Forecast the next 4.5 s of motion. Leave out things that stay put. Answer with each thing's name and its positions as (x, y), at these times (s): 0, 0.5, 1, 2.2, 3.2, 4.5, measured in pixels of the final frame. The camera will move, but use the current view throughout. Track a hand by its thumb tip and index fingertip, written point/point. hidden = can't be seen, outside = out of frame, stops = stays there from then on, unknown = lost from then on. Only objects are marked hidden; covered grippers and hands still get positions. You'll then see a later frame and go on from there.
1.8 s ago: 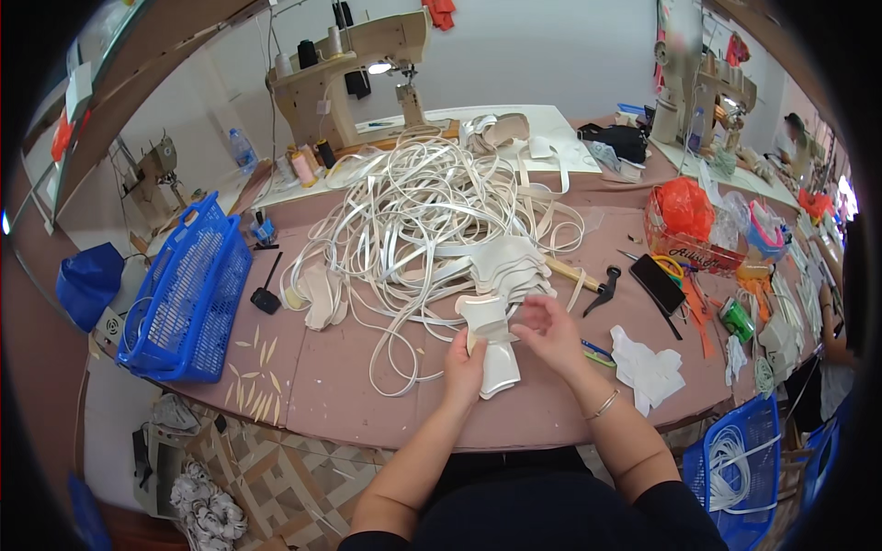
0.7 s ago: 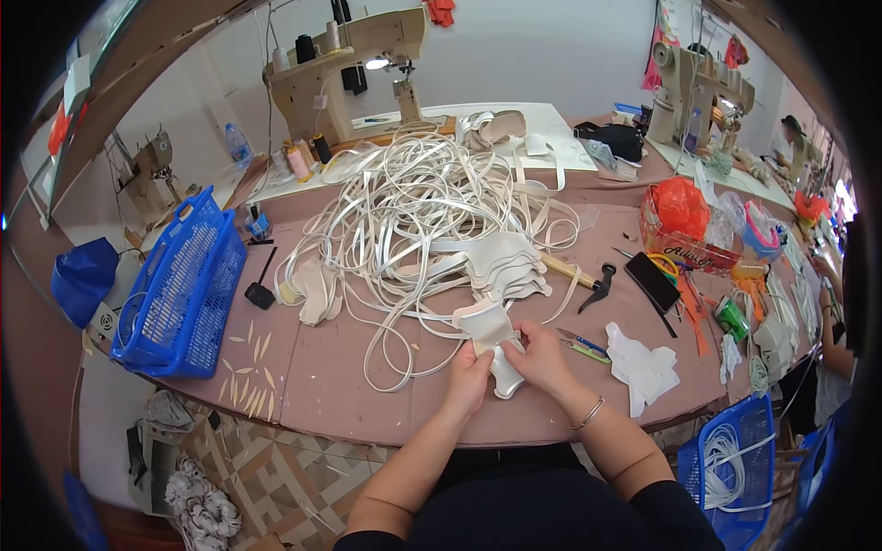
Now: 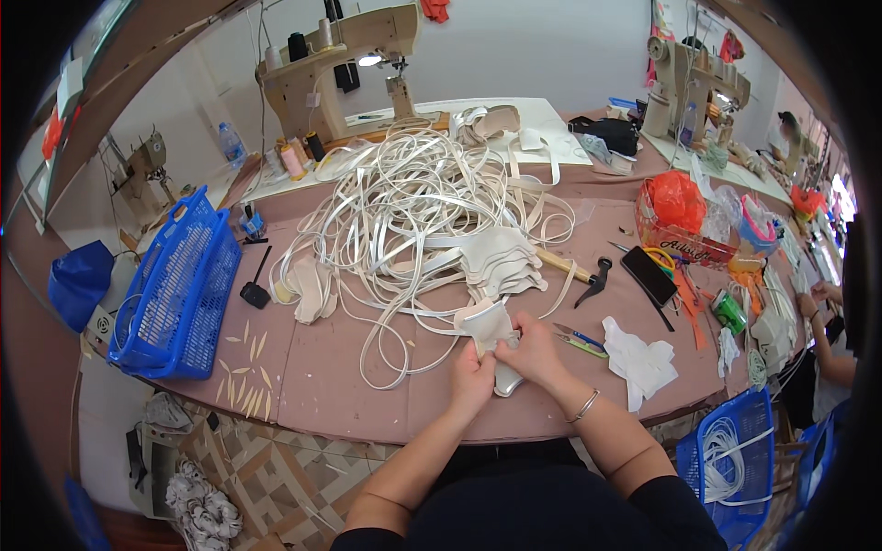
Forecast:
cream and silver shoe upper piece: (492, 340) (488, 340) (485, 365) (512, 326) (493, 347) (519, 338)
left hand: (495, 348)/(494, 330) (485, 343)/(487, 333) (474, 328)/(478, 317) (485, 336)/(489, 319) (501, 349)/(492, 317) (494, 378)/(492, 358)
right hand: (498, 341)/(507, 330) (490, 344)/(498, 330) (491, 361)/(493, 346) (523, 309)/(516, 310) (507, 297)/(491, 310) (497, 363)/(498, 353)

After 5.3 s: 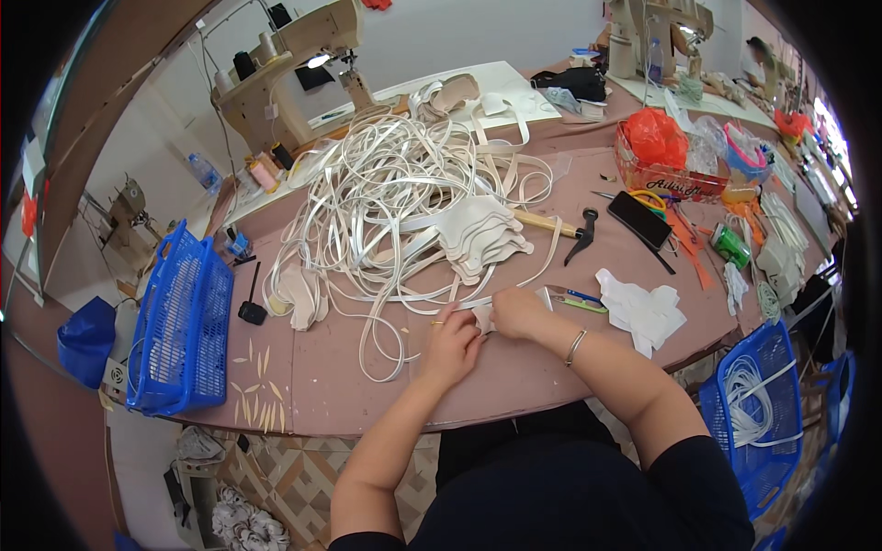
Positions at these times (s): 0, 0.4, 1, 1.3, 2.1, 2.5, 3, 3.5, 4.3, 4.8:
cream and silver shoe upper piece: (491, 314) (491, 320) (492, 323) (486, 324) (487, 323) (487, 324) (484, 333) (489, 327) (498, 326) (502, 325)
left hand: (479, 338)/(476, 333) (480, 336)/(475, 339) (481, 343)/(476, 351) (483, 347)/(477, 357) (496, 366)/(486, 342) (499, 362)/(488, 337) (507, 377)/(491, 346) (503, 370)/(494, 343) (508, 370)/(501, 343) (512, 370)/(506, 343)
right hand: (494, 319)/(503, 314) (492, 332)/(498, 322) (494, 333)/(499, 316) (490, 336)/(499, 320) (492, 333)/(499, 321) (494, 330)/(500, 320) (484, 344)/(486, 333) (508, 335)/(512, 325) (518, 337)/(521, 324) (517, 330)/(524, 319)

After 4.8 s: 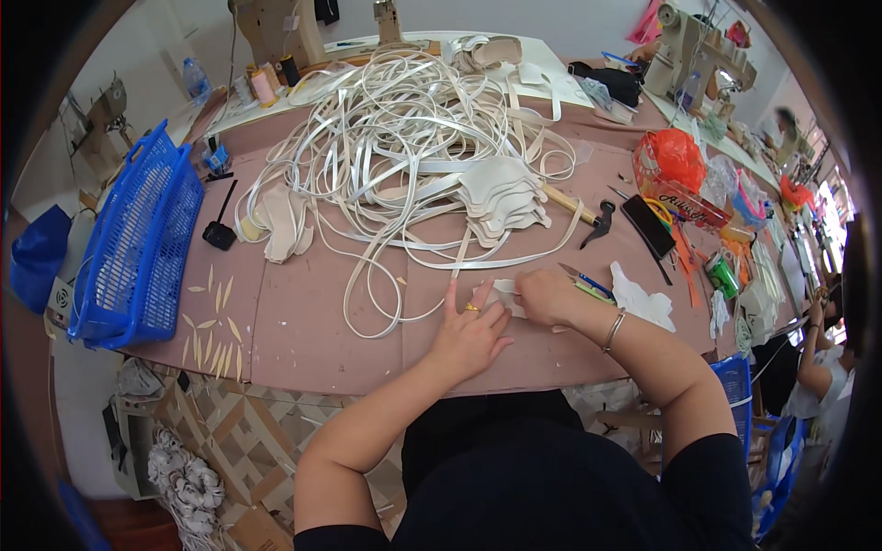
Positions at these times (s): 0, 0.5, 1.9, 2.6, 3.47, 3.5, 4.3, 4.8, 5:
cream and silver shoe upper piece: (506, 295) (501, 297) (519, 300) (524, 300) (528, 301) stops
left hand: (510, 344)/(509, 314) (520, 352)/(517, 319) (534, 352)/(528, 319) (543, 354)/(537, 320) (552, 352)/(549, 318) (553, 353)/(549, 319) (556, 353)/(551, 326) (561, 351)/(557, 314) (561, 350)/(558, 316)
right hand: (519, 303)/(526, 293) (519, 307)/(525, 295) (545, 314)/(550, 300) (544, 309)/(545, 298) (560, 320)/(568, 313) (562, 324)/(570, 315) (567, 327)/(565, 318) (567, 314)/(577, 312) (565, 316)/(578, 314)

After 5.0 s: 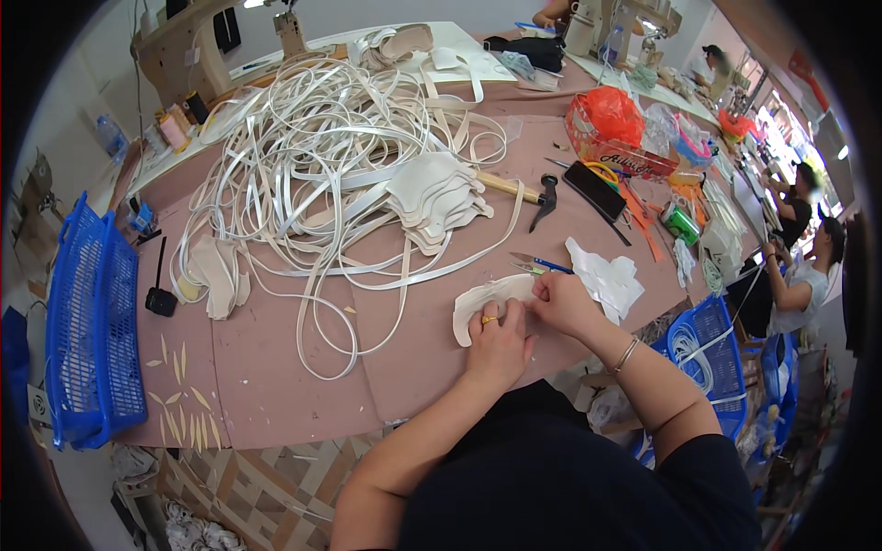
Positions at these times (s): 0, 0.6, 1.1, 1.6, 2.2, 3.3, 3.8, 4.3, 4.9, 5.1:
cream and silver shoe upper piece: (492, 296) (492, 299) (490, 292) (495, 277) (479, 306) (489, 271) (473, 262) (480, 261) (489, 265) (491, 271)
left hand: (532, 340)/(521, 306) (530, 341)/(520, 306) (515, 337)/(514, 306) (499, 314)/(508, 296) (498, 351)/(497, 321) (496, 301)/(476, 268) (488, 299)/(470, 271) (495, 305)/(481, 282) (498, 327)/(489, 299) (501, 310)/(491, 283)
right hand: (529, 304)/(542, 299) (533, 303)/(542, 292) (537, 324)/(535, 308) (550, 289)/(548, 264) (500, 319)/(496, 293) (507, 280)/(490, 274) (497, 272)/(483, 271) (500, 278)/(492, 275) (502, 274)/(490, 263) (504, 301)/(491, 287)

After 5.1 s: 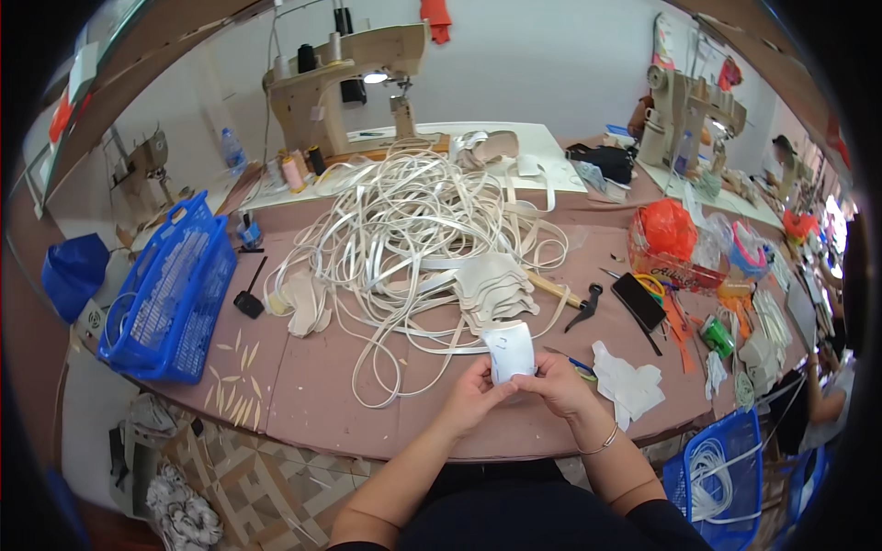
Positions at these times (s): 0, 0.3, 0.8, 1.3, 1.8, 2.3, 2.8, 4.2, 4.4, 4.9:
cream and silver shoe upper piece: (510, 354) (498, 363) (508, 364) (509, 367) (491, 351) (503, 346) (523, 366) (294, 326) stops
cream shoe upper piece: (487, 271) (487, 271) (487, 271) (487, 271) (487, 271) (487, 271) (487, 271) (495, 272) (466, 286) (469, 296)
left hand: (513, 386)/(511, 364) (495, 384)/(497, 365) (510, 387)/(509, 364) (517, 397)/(515, 373) (489, 362)/(486, 337) (500, 375)/(496, 358) (519, 399)/(515, 398) (480, 288)/(468, 254) (460, 300)/(437, 269) (475, 311)/(443, 290)
right hand: (513, 378)/(507, 367) (508, 380)/(503, 374) (513, 353)/(507, 357) (510, 334)/(512, 349) (503, 359)/(503, 364) (517, 338)/(507, 343) (532, 374)/(524, 366) (513, 296)/(513, 280) (481, 308)/(474, 270) (484, 300)/(465, 282)

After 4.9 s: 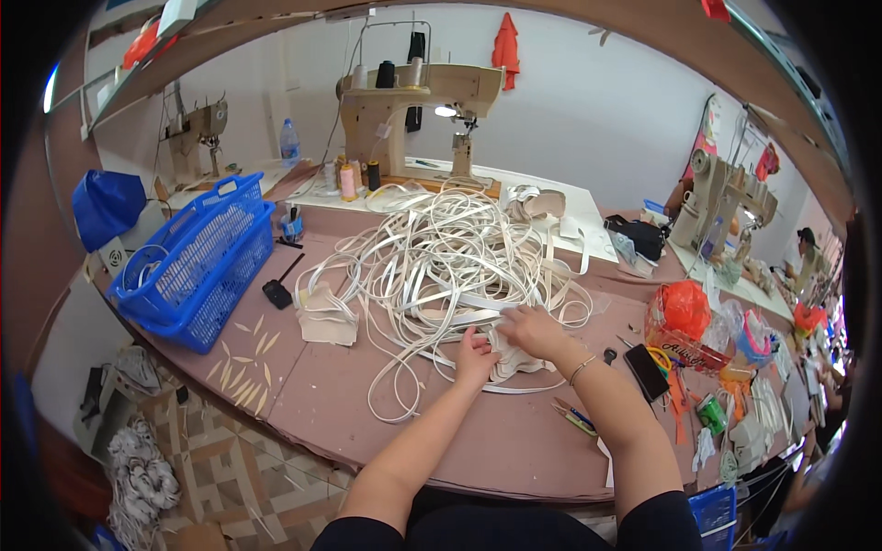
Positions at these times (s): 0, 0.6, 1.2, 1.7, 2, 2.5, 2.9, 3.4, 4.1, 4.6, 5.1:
cream shoe upper piece: (502, 337) (519, 322) (525, 319) (544, 311) (550, 312) (554, 313) (536, 312) (533, 322) (590, 290) (512, 407) (509, 439)
cream shoe upper piece: hidden hidden hidden hidden hidden (510, 308) (510, 309) (512, 313) (517, 322) (509, 334) (509, 334)
left hand: (501, 354)/(475, 327) (516, 348)/(503, 323) (523, 336)/(508, 317) (535, 334)/(524, 324) (534, 333)/(523, 318) (516, 322)/(508, 316) (522, 325)/(513, 320) (525, 330)/(518, 324) (512, 335)/(503, 332) (486, 397)/(489, 384) (278, 395)/(269, 393)
right hand: (513, 344)/(500, 324) (527, 326)/(535, 313) (538, 320)/(543, 311) (550, 306)/(554, 299) (549, 310)/(555, 303) (555, 310)/(562, 301) (559, 314)/(582, 294) (546, 324)/(546, 309) (609, 290)/(607, 286) (538, 380)/(527, 373) (550, 426)/(556, 404)

